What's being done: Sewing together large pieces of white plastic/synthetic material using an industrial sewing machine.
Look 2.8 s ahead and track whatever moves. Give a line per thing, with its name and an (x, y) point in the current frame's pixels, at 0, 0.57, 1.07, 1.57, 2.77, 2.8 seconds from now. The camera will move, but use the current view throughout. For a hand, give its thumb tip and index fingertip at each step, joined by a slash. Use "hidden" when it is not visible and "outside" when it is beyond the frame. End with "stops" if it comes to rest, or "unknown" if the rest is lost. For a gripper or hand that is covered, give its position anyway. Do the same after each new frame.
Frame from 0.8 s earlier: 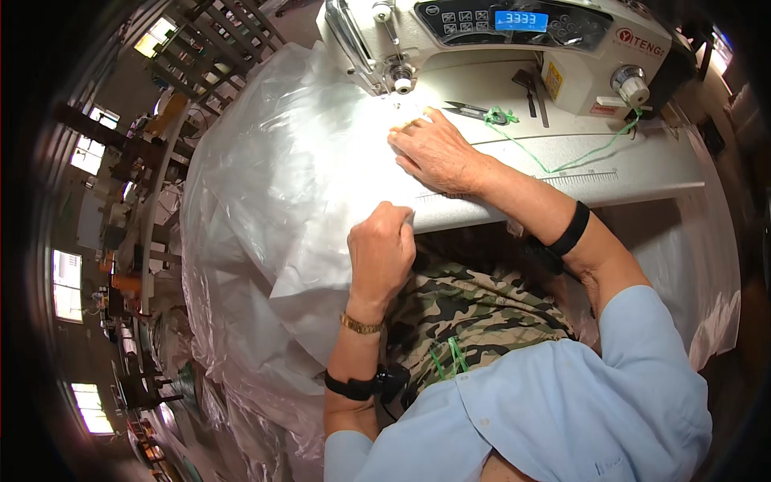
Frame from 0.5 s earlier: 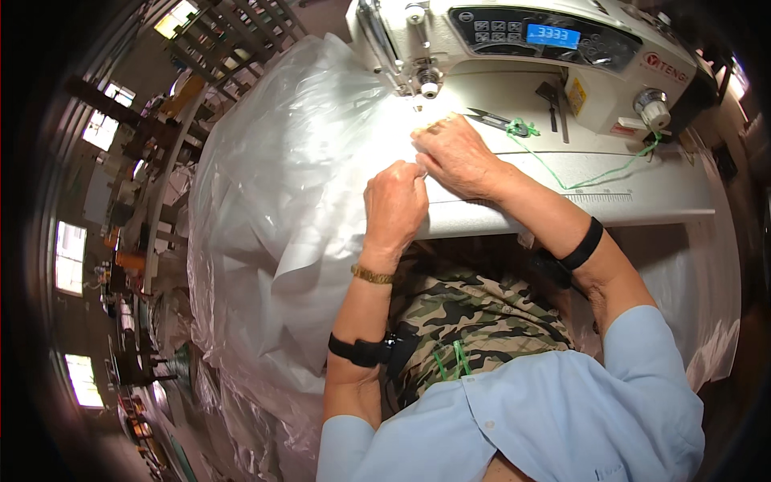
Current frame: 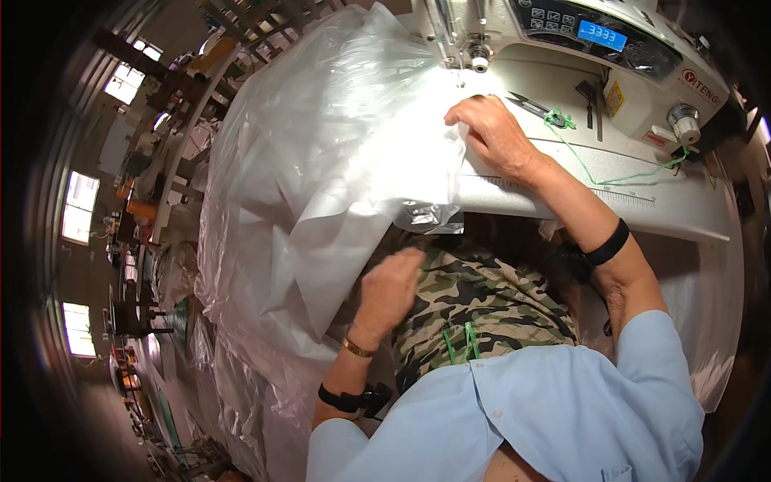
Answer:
large white translucent plastic sheet: (325, 169) (312, 152) (314, 171) (326, 168) stops
left hand: (416, 272)/(418, 254) (254, 222)/(243, 210) (450, 187)/(466, 174) (437, 202)/(439, 184) (446, 155)/(436, 155) (446, 154)/(436, 155)
right hand: (471, 133)/(455, 124) (487, 177)/(471, 176) (487, 180)/(471, 170) (490, 190)/(489, 185) (470, 174)/(469, 158) (469, 173)/(468, 159)

